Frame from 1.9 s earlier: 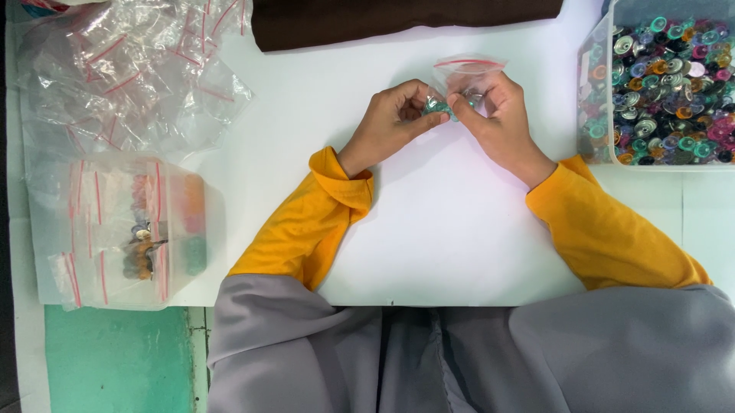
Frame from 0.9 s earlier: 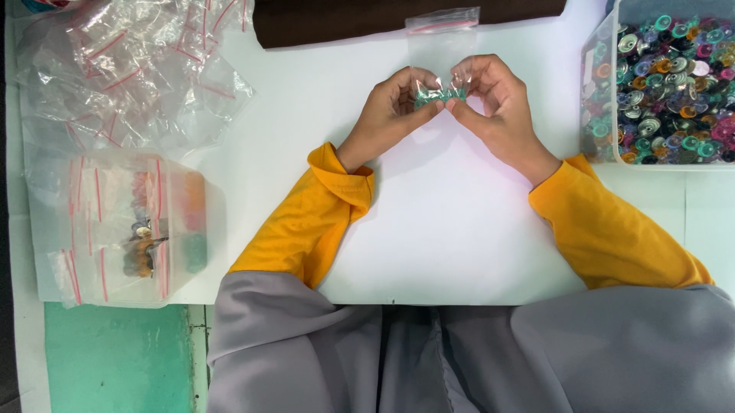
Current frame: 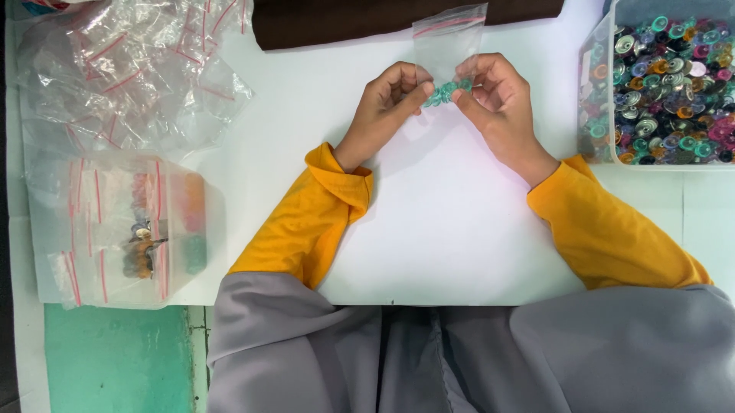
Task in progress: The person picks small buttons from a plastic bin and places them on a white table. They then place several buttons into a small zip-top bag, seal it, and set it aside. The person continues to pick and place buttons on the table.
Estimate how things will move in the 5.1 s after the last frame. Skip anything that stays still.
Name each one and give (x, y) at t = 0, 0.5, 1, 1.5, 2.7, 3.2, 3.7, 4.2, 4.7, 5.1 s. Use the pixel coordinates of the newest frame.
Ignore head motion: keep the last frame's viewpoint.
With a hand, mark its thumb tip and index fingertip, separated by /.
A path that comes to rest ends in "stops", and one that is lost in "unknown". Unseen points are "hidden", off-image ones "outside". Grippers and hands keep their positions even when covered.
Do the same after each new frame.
small zip-top bag of teal buttons: (448, 57) (445, 60) (447, 62) (446, 74) (438, 107) (437, 108) (439, 110) (439, 110) (442, 114) (437, 119)
left hand: (430, 88)/(428, 88) (428, 88)/(420, 96) (429, 90)/(423, 96) (438, 99)/(433, 99) (424, 85)/(424, 84) (416, 77)/(415, 83) (417, 78)/(414, 85) (413, 82)/(414, 88) (422, 86)/(418, 93) (430, 92)/(421, 91)
right hand: (453, 92)/(462, 73) (460, 85)/(462, 78) (465, 86)/(469, 80) (449, 93)/(456, 83) (458, 87)/(460, 83) (464, 77)/(471, 82) (464, 78)/(472, 84) (466, 82)/(466, 84) (477, 84)/(471, 85) (458, 86)/(463, 85)

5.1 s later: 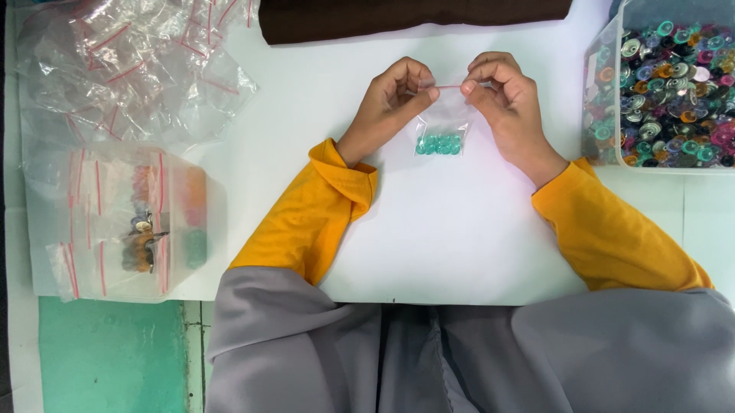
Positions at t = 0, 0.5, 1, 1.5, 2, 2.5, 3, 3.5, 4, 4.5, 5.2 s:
small zip-top bag of teal buttons: (442, 118) (443, 117) (442, 123) (439, 120) (432, 106) (381, 147) (106, 211) (111, 188) (132, 189) (133, 180) (144, 188)
left hand: (436, 91)/(427, 90) (437, 91)/(426, 94) (441, 95)/(436, 100) (439, 95)/(432, 91) (423, 91)/(416, 72) (370, 163)/(357, 149) (40, 268)/(32, 274) (63, 227)/(61, 230) (94, 211)/(94, 220) (100, 206)/(94, 206) (234, 232)/(219, 210)
right hand: (463, 86)/(468, 85) (458, 89)/(458, 87) (453, 98)/(452, 84) (455, 94)/(459, 93) (437, 108)/(440, 109) (385, 149)/(385, 147) (83, 212)/(68, 217) (96, 180)/(89, 183) (82, 177)/(81, 188) (69, 167)/(63, 180) (144, 171)/(133, 167)

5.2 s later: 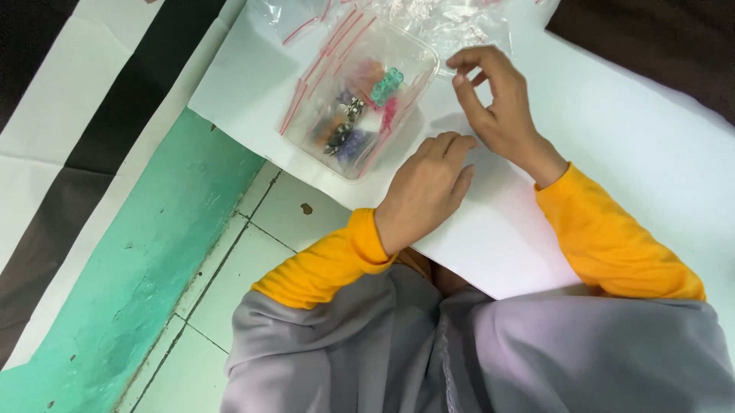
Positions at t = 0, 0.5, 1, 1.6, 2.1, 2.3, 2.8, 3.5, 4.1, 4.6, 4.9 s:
left hand: (467, 170)/(475, 145) (499, 140)/(497, 129) (640, 179)/(648, 173) outside outside outside outside outside outside outside outside
right hand: (460, 75)/(450, 65) (511, 135)/(511, 118) (663, 188)/(683, 163) outside outside outside outside outside outside outside outside

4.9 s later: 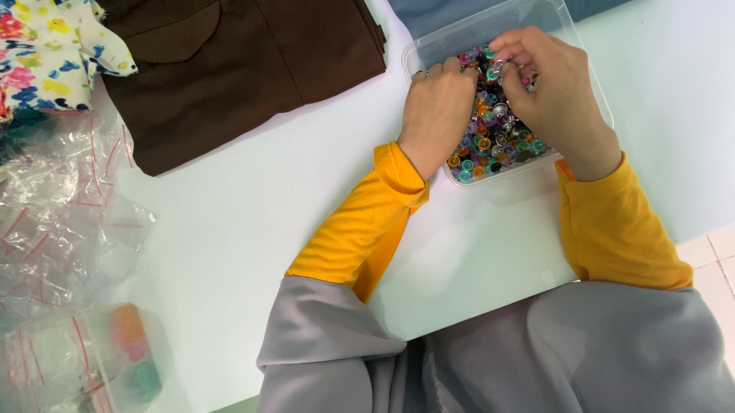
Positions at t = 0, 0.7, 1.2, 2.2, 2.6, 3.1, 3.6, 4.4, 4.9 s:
pale green shiny button: hidden hidden hidden (332, 125) (344, 162) (321, 152) stops
pale green shiny button: hidden hidden hidden (442, 191) (350, 185) (348, 145) (345, 139) stops
left hand: (450, 85)/(462, 90) (441, 88)/(462, 72) (476, 86)/(477, 75) (332, 125)/(328, 124) (341, 167)/(340, 165) (325, 157)/(320, 148) stops
right hand: (511, 65)/(495, 48) (516, 90)/(512, 77) (498, 84)/(493, 77) (431, 202)/(432, 212) (348, 190)/(348, 185) (347, 149)/(345, 148) (342, 150)/(343, 145) stops

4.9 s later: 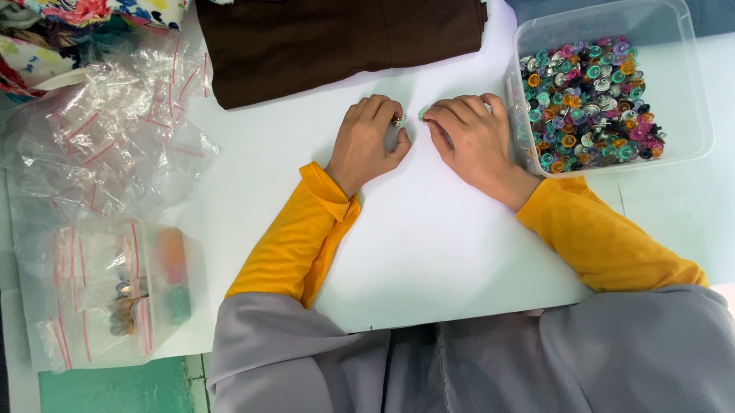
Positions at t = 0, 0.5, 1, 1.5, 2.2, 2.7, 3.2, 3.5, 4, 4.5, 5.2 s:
pale green shiny button: hidden hidden hidden hidden hidden (591, 67) (577, 61) (574, 69) (583, 50) (586, 42) (350, 108)
left hand: (403, 130)/(399, 118) (455, 132)/(458, 116) (535, 84)/(559, 64) (548, 62)/(561, 63) (548, 89)/(564, 83) (575, 76)/(587, 59) (570, 71)/(590, 45) (569, 74)/(581, 59) (586, 64)/(595, 46) (598, 46)/(606, 41) (347, 110)/(355, 100)
right hand: (429, 119)/(426, 117) (441, 218)/(429, 221) (592, 87)/(582, 61) (598, 61)/(605, 48) (594, 101)/(587, 79) (607, 60)/(606, 37) (599, 90)/(599, 67) (614, 74)/(602, 64) (619, 48)/(617, 45) (634, 43)/(621, 38) (415, 199)/(409, 198)

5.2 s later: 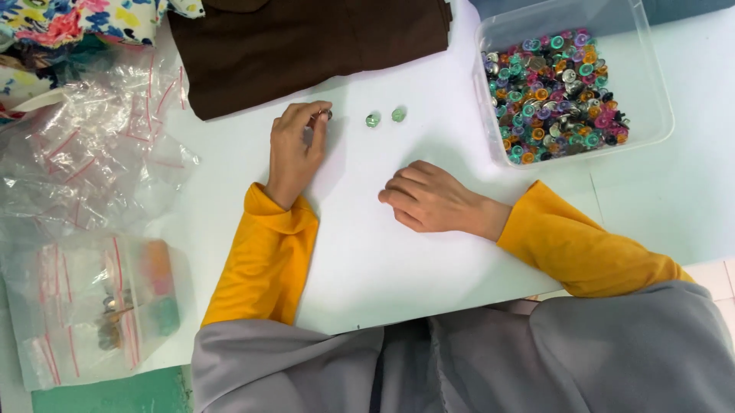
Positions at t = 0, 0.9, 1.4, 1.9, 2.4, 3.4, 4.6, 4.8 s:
pale green shiny button: (326, 114) (316, 130) (317, 132) (315, 135) (322, 132) (337, 123) stops
left hand: (322, 116)/(329, 105) (312, 131)/(316, 127) (319, 138)/(316, 130) (320, 140)/(318, 136) (350, 150)/(347, 137) (507, 97)/(527, 76) (567, 70)/(568, 67) (569, 73)/(568, 66)
right hand: (394, 200)/(389, 198) (339, 121)/(336, 119) (343, 127)/(346, 124) (341, 131)/(341, 124) (371, 183)/(368, 175) (552, 108)/(550, 67) (590, 66)/(575, 28) (589, 63)/(573, 30)

